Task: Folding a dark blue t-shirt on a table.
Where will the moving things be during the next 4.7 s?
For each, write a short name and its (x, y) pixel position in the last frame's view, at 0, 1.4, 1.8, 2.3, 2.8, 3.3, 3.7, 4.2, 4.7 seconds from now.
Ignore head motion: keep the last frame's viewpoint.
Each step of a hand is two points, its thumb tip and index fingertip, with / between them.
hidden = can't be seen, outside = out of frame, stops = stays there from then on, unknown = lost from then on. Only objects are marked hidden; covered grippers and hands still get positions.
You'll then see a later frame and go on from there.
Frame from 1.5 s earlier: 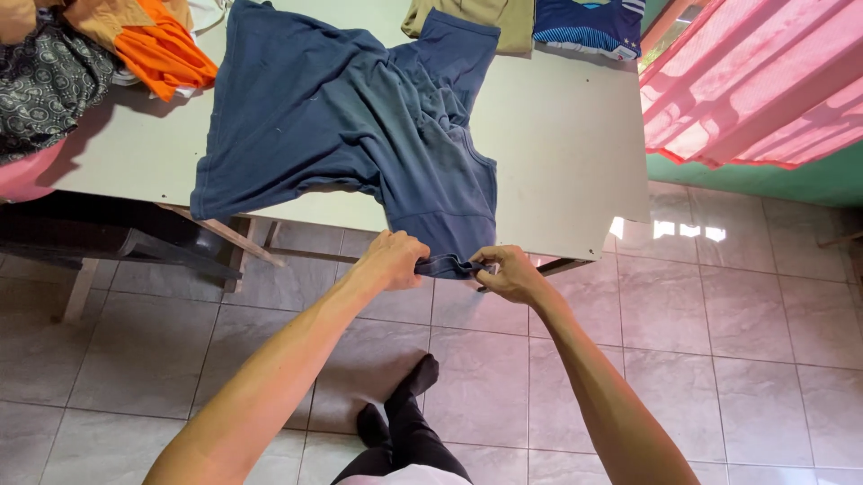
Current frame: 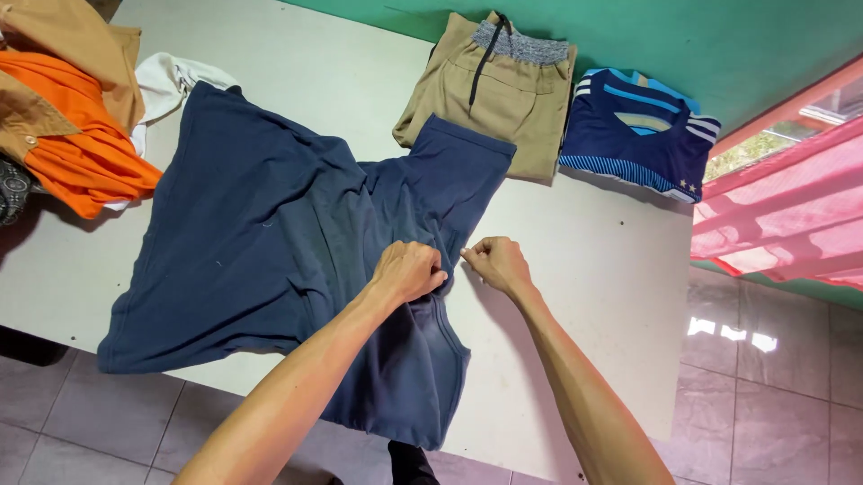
dark blue t-shirt: (303, 249) (331, 228) (341, 233) (349, 254) (335, 265) (342, 269) (342, 246) (341, 271) (348, 270)
left hand: (443, 272)/(433, 268) (500, 257)/(512, 248) (491, 287)/(490, 281) (474, 360)/(473, 349) (468, 394)/(463, 379) (408, 418)/(388, 412) (378, 418)/(343, 398) (393, 456)/(387, 457) (392, 460)/(380, 436)
right hand: (462, 252)/(471, 261) (522, 238)/(535, 251) (522, 275)/(536, 285) (499, 360)/(510, 377) (509, 381)/(524, 418) (448, 466)/(472, 438) (442, 431)/(444, 426) (496, 448)/(494, 463) (500, 436)/(493, 451)

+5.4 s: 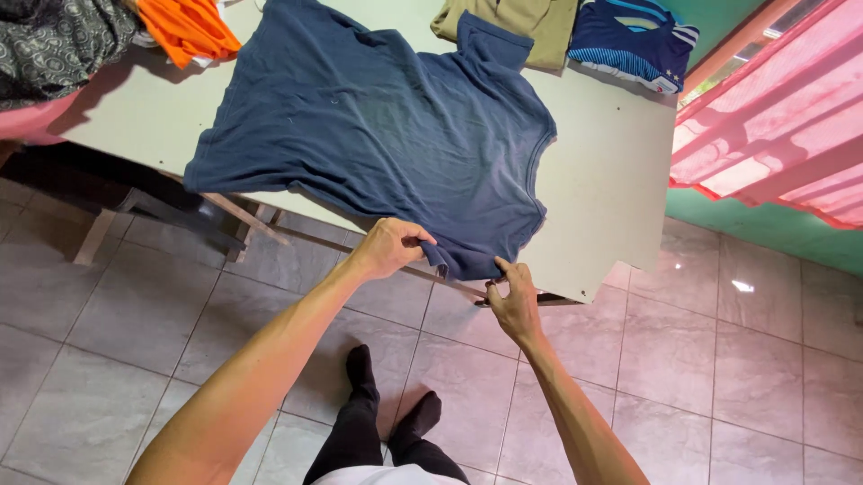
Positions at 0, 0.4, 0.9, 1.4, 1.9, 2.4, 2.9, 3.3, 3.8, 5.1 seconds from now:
dark blue t-shirt: (388, 135) (394, 145) (384, 117) (380, 122) (386, 118) (383, 115) (386, 124) (385, 126) (381, 126) (346, 115)
left hand: (422, 252)/(432, 243) (441, 223)/(439, 215) (459, 138)/(452, 147) (452, 140)/(440, 147) (454, 135)/(443, 139) (463, 177)/(467, 147) (493, 227)/(490, 222) (495, 244)/(506, 224) (431, 220)/(426, 213) (214, 202)/(216, 198)
right hand: (492, 285)/(496, 257) (525, 267)/(519, 260) (542, 191)/(538, 214) (525, 179)/(535, 180) (530, 161)/(533, 166) (500, 187)/(504, 167) (521, 242)/(534, 240) (528, 246)/(539, 250) (489, 208)/(505, 208) (236, 213)/(233, 196)

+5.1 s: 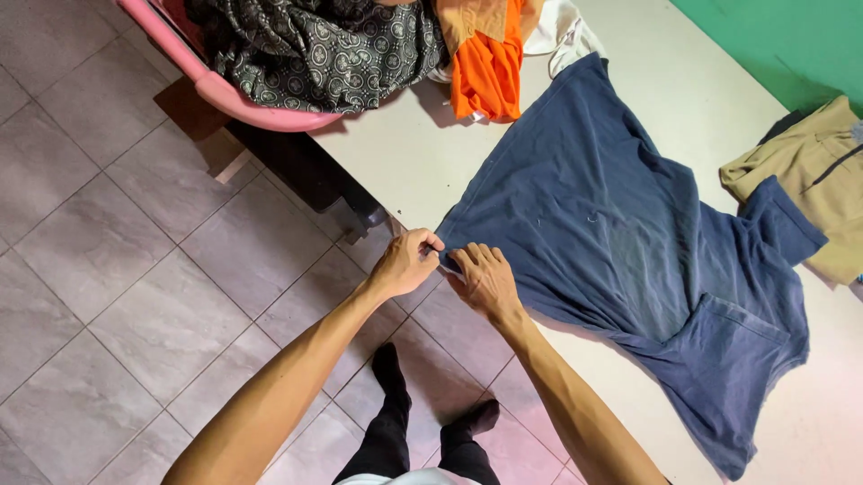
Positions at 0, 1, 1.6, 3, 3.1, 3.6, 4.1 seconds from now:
dark blue t-shirt: (634, 263) (670, 254) (670, 216) (646, 230) (652, 239) (644, 234) (642, 234)
left hand: (435, 255)/(436, 248) (484, 184)/(473, 186) (501, 166)/(483, 165) (501, 195)/(508, 147) (522, 209)/(531, 163) (552, 252)/(566, 206) (611, 267)/(617, 248)
right hand: (448, 275)/(454, 257) (512, 183)/(523, 192) (519, 161)/(536, 170) (530, 244)/(550, 204) (533, 248)/(553, 209) (563, 277)/(577, 236) (638, 303)/(639, 305)

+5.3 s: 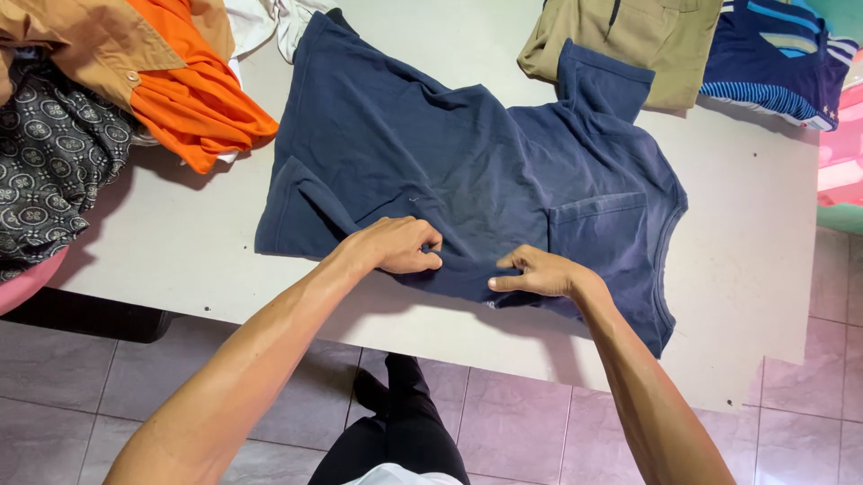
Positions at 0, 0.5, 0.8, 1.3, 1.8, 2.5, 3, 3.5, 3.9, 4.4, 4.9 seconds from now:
dark blue t-shirt: (479, 195) (471, 183) (469, 187) (480, 187) (472, 185) (472, 179) (471, 206) (448, 216) (448, 212) (451, 199) (457, 202)
left hand: (430, 262)/(415, 260) (430, 216)/(409, 210) (413, 216)/(393, 221) (327, 223)/(325, 201) (296, 203)/(264, 196) (339, 221)/(308, 179) (329, 247)/(303, 199) (437, 288)/(446, 249) (527, 269)/(522, 252) (543, 236)/(540, 228) (573, 218)/(579, 199)
right hand: (490, 285)/(520, 288) (492, 238)/(520, 236) (462, 235)/(477, 214) (358, 222)/(361, 200) (341, 222)/(331, 206) (337, 233)/(320, 188) (377, 268)/(370, 220) (506, 306)/(523, 263) (580, 286)/(605, 250) (605, 245)/(611, 248) (642, 231)/(639, 237)

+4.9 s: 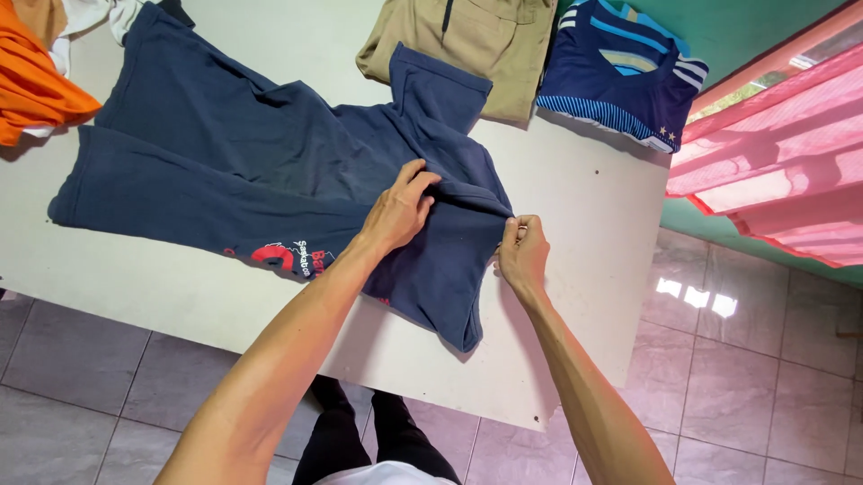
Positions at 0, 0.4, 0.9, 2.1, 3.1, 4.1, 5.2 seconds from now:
dark blue t-shirt: (299, 175) (310, 173) (297, 174) (301, 161) (310, 162) (294, 168) (284, 156)
left hand: (429, 199)/(432, 179) (446, 267)/(442, 260) (451, 317)/(459, 268) (426, 164)/(426, 141) (438, 234)/(436, 191) (313, 183)/(298, 181) (263, 187)/(264, 153)
right hand: (509, 218)/(510, 226) (467, 270)/(486, 308) (482, 283)/(488, 289) (516, 165)/(522, 163) (440, 252)/(454, 207) (315, 283)/(322, 277) (293, 232)/(305, 183)

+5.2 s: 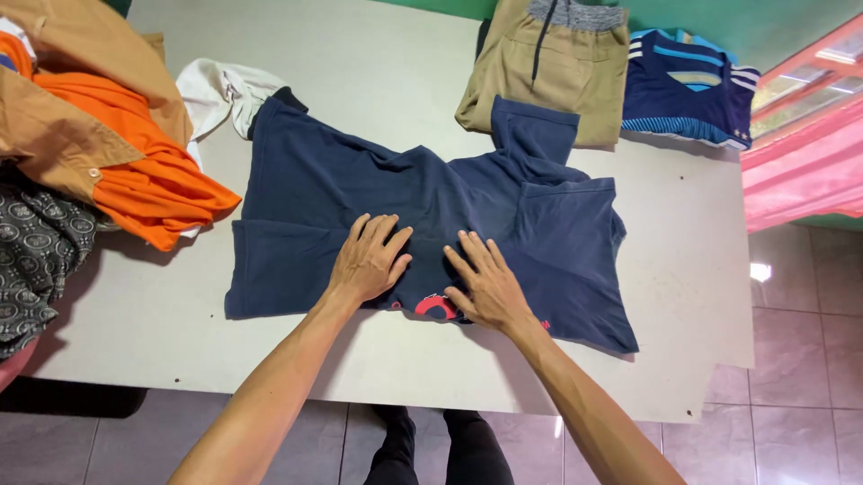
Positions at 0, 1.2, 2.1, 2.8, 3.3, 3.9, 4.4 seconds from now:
dark blue t-shirt: (425, 226) (421, 232) (446, 242) (441, 245) (439, 234) (435, 237) (448, 243)
left hand: (408, 257)/(408, 228) (524, 203)/(517, 204) (525, 315)/(523, 308) (534, 300)/(529, 286) (553, 318)/(551, 266) (554, 325)/(543, 268) (522, 272)/(531, 232)
right hand: (444, 292)/(447, 247) (597, 204)/(595, 213) (616, 327)/(625, 320) (600, 314)/(610, 314) (557, 305)/(570, 262) (567, 315)/(593, 271) (597, 255)/(625, 215)

